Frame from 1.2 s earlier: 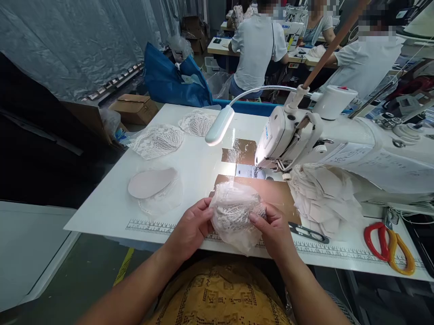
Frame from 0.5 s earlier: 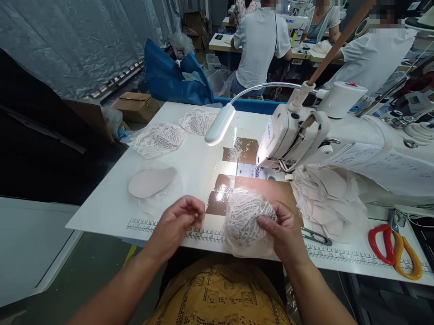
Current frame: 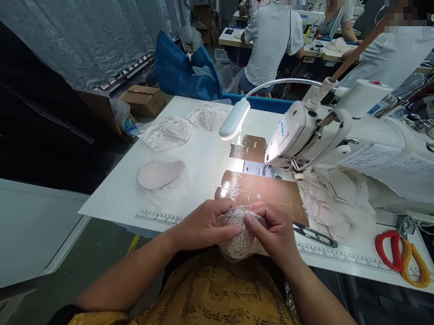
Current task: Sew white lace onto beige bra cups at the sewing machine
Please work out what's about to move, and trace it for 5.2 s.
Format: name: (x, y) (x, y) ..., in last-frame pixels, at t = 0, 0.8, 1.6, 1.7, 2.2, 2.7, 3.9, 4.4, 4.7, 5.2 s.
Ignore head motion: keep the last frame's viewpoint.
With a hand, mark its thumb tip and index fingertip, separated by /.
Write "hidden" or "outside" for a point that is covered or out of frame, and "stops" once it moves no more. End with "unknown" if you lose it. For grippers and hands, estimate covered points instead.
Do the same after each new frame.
beige bra cup with white lace: (239, 233) (244, 232) (238, 168) (241, 173) (245, 177) (245, 172) (243, 192) stops
left hand: (241, 229)/(240, 224) (248, 215)/(249, 218) (252, 179)/(251, 188) (258, 187)/(258, 197) (263, 185)/(265, 187) (262, 179)/(266, 179) (246, 187)/(256, 186) (247, 179)/(241, 174) (249, 178)/(245, 172) (240, 162)/(225, 156)
right hand: (247, 219)/(247, 224) (253, 214)/(255, 222) (280, 190)/(272, 189) (278, 188)/(268, 187) (273, 194)/(261, 191) (272, 188)/(261, 178) (271, 195)/(257, 188) (266, 193)/(255, 190) (267, 195)/(256, 191) (269, 197)/(257, 193)

